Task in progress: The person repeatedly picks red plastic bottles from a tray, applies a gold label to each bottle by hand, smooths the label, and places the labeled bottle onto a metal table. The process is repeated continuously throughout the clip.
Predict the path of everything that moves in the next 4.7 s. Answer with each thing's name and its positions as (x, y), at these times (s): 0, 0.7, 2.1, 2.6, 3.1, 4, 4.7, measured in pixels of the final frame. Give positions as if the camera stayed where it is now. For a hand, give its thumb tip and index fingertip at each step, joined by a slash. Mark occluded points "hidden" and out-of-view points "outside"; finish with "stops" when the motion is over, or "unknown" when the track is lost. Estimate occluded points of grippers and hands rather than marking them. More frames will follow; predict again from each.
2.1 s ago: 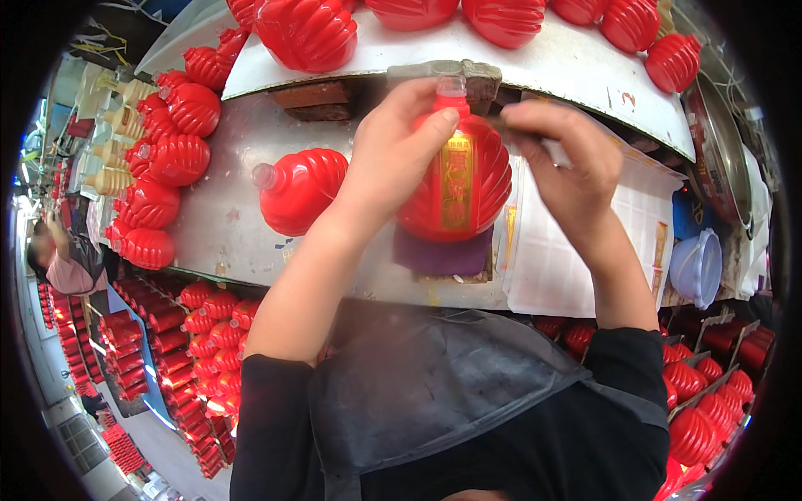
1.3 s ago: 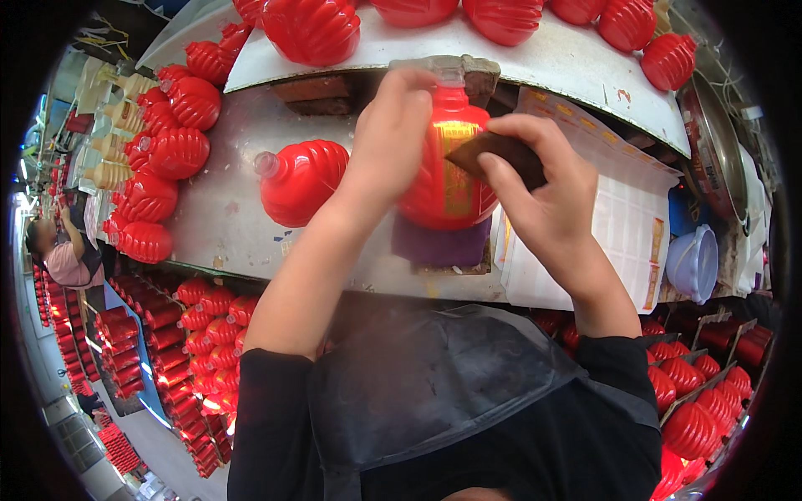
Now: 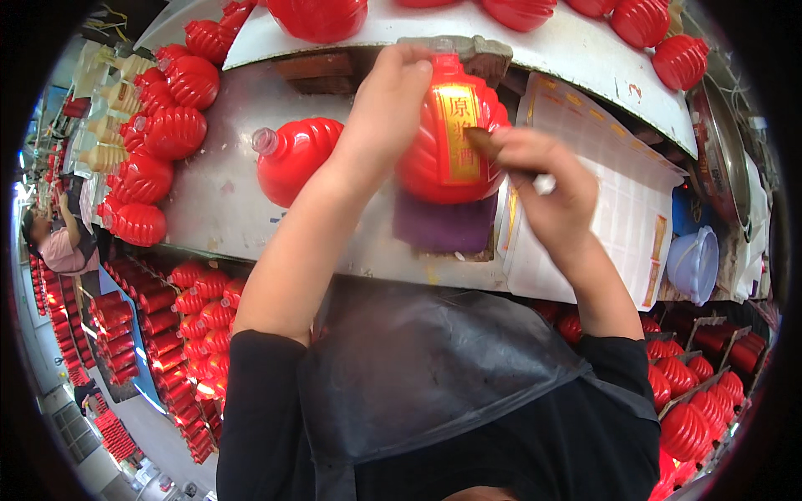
red ribbed bottle: (451, 140) (470, 167) (297, 386) (296, 385) hidden hidden hidden
red ribbed bottle: (298, 160) (298, 160) (314, 160) hidden (740, 135) (725, 170) (755, 153)
red ribbed bottle: (192, 81) (192, 81) (192, 81) (192, 81) (192, 81) (195, 83) (287, 125)
red ribbed bottle: (173, 132) (173, 132) (173, 132) (173, 132) (173, 132) (189, 135) (241, 191)
dark brown scraper: (489, 145) (543, 116) hidden hidden hidden hidden (768, 232)
left hand: (422, 63)/(425, 57) (468, 85)/(464, 78) (288, 392)/(291, 398) (287, 395)/(290, 397) (170, 278)/(171, 277) (177, 65)/(170, 72) (257, 107)/(253, 93)
right hand: (505, 170)/(502, 154) (536, 110)/(540, 86) (318, 81)/(329, 63) unknown

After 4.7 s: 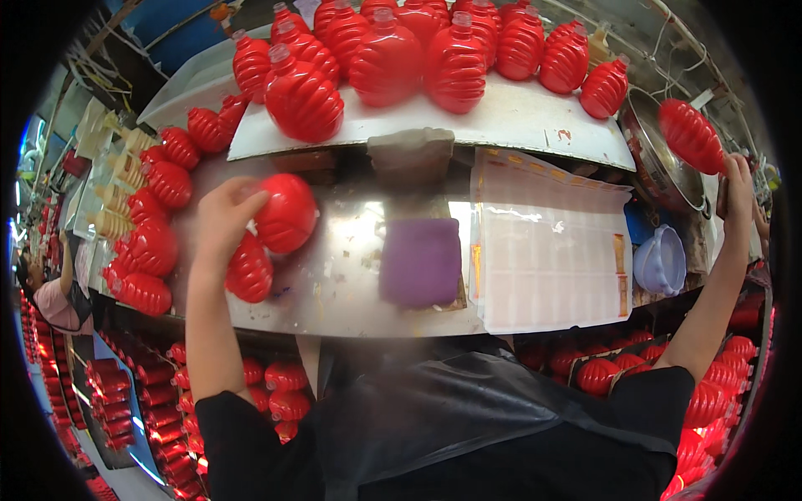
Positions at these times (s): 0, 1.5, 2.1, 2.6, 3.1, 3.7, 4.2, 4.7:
red ribbed bottle: (692, 135) (416, 218) (411, 212) (420, 210) (423, 211) stops
red ribbed bottle: (284, 213) (302, 203) stops
dark brown scraper: (723, 197) (570, 291) (563, 334) (547, 308) (507, 253) (477, 273) (477, 243) (485, 275)
gold label: (619, 254) (619, 254) (590, 262) (561, 301) (461, 174) (426, 208) stops
left hand: (259, 197)/(254, 184) (402, 237)/(363, 189) (411, 246)/(368, 183) (415, 222)/(376, 179) (421, 213)/(377, 164) (432, 214)/(384, 165) (438, 233)/(390, 177) (421, 221)/(431, 186)
right hand: (726, 151)/(721, 153) (584, 252)/(587, 244) (582, 301)/(583, 279) (557, 327)/(556, 318) (482, 203)/(469, 196) (446, 248)/(435, 214) (438, 210)/(421, 169) (444, 231)/(444, 171)

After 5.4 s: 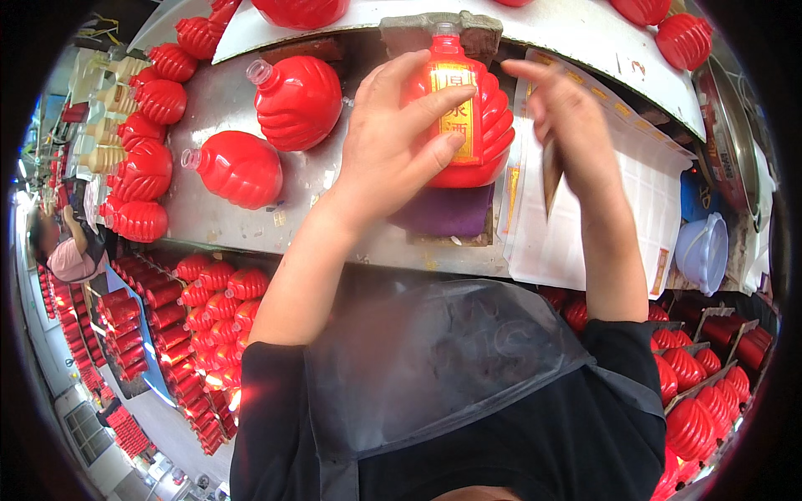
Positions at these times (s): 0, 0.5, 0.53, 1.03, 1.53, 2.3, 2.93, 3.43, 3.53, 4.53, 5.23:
red ribbed bottle: (456, 120) (461, 123) (461, 123) (454, 120) (448, 121) (456, 143) (448, 130) (451, 124) (448, 122) (456, 129) (462, 148)
dark brown scraper: (551, 173) (482, 75) (484, 68) (472, 166) (475, 108) (528, 181) (471, 113) (463, 180) (471, 123) (443, 42) (505, 79)
gold label: (456, 113) (455, 116) (455, 115) (457, 112) (453, 110) (463, 147) (458, 124) (455, 116) (454, 112) (457, 115) (467, 160)
left hand: (454, 140)/(467, 93) (457, 141)/(450, 77) (455, 138)/(445, 73) (426, 116)/(410, 59) (434, 103)/(401, 46) (461, 80)/(441, 76) (416, 53)/(427, 52) (403, 51)/(420, 51) (411, 64)/(414, 57) (472, 109)/(410, 40) (474, 102)/(435, 39)
right hand: (526, 66)/(502, 51) (485, 73)/(466, 35) (489, 72)/(472, 34) (502, 184)/(486, 164) (483, 103)/(472, 69) (484, 101)/(490, 89) (489, 111)/(487, 84) (475, 185)/(468, 164) (478, 121)/(471, 93) (447, 36)/(433, 12) (513, 93)/(515, 60)

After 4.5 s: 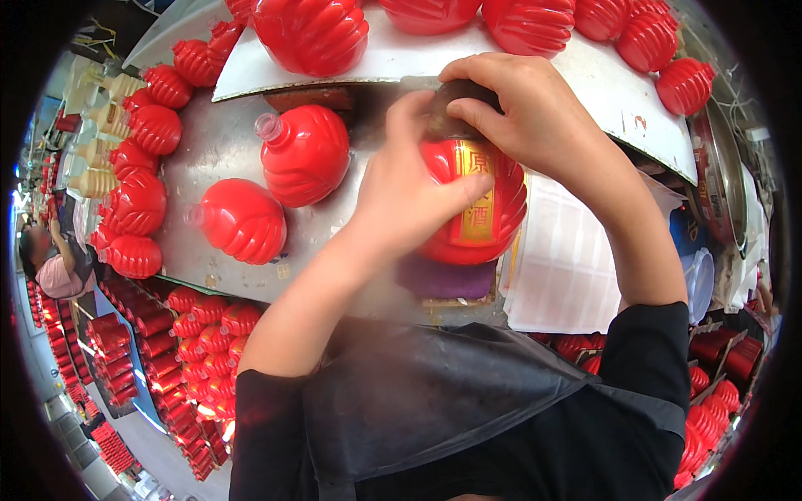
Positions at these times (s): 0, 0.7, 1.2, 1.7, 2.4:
red ribbed bottle: (469, 198) (475, 222) (470, 215) (479, 249) (242, 416)
dark brown scraper: (461, 105) (527, 162) (542, 208) (568, 204) (460, 112)
gold label: (475, 192) (478, 235) (471, 223) (331, 345) (239, 415)
left hand: (486, 179)/(426, 97) (492, 179)/(454, 103) (461, 144)/(460, 103) (530, 170)/(505, 150) (225, 417)/(227, 424)
right hand: (465, 99)/(454, 71) (531, 172)/(541, 146) (536, 214)/(547, 191) (566, 190)/(573, 159) (418, 65)/(404, 68)

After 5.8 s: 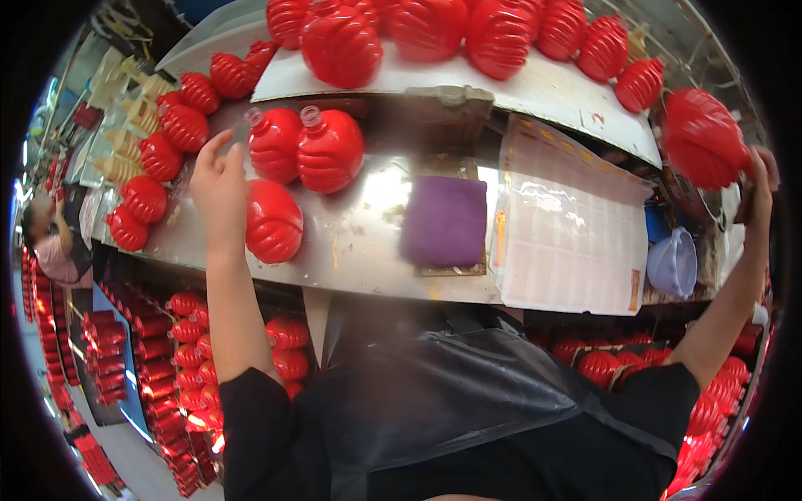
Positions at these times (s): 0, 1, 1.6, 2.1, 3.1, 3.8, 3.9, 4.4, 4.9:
red ribbed bottle: hidden (430, 174) (431, 169) (437, 167) (459, 174) (452, 177) (454, 176) (453, 171) (451, 170)
dark brown scraper: hidden (489, 259) (599, 333) hidden hidden (506, 207) (518, 205) (505, 236) (506, 236)
gold label: (635, 289) (635, 289) (635, 284) (609, 286) (458, 158) stops
left hand: (240, 148)/(234, 136) (438, 170)/(405, 125) (400, 160)/(392, 132) (412, 158)/(402, 131) (459, 141)/(430, 113) (465, 196)/(426, 126) (455, 180)/(420, 124) (454, 173)/(425, 127) (449, 168)/(423, 127)

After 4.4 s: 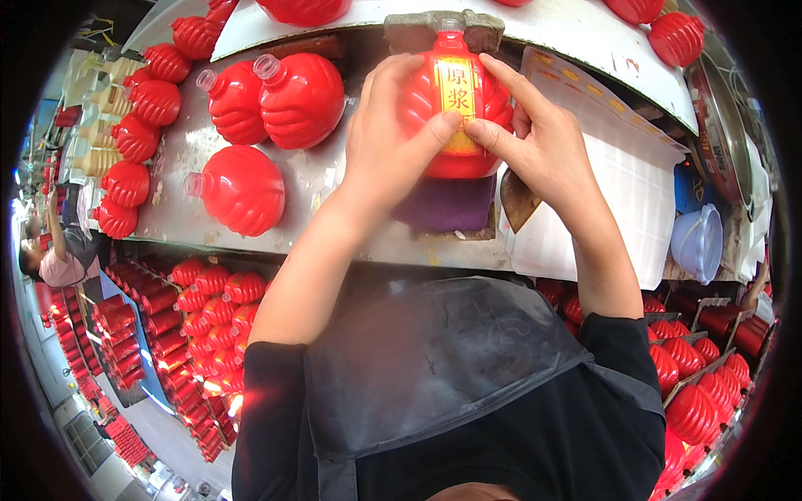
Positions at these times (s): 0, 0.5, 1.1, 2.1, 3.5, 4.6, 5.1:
red ribbed bottle: (455, 113) (453, 112) (453, 113) (455, 115) (454, 109) (458, 135) (464, 146)
dark brown scraper: (519, 198) (520, 198) (516, 200) (521, 171) (477, 175) (519, 86) (519, 104)
gold label: (457, 103) (467, 110) (469, 102) (471, 56) (466, 98) (496, 100) (523, 185)
left hand: (454, 118)/(414, 62) (446, 112)/(412, 62) (453, 121)/(413, 68) (466, 139)/(445, 59) (421, 100)/(404, 61) (427, 63)/(433, 56) (462, 103)/(436, 60)
right hand: (468, 126)/(487, 64) (468, 124)/(485, 59) (468, 127)/(484, 66) (475, 112)/(462, 60) (488, 176)/(477, 157) (506, 92)/(511, 54) (525, 103)/(532, 74)

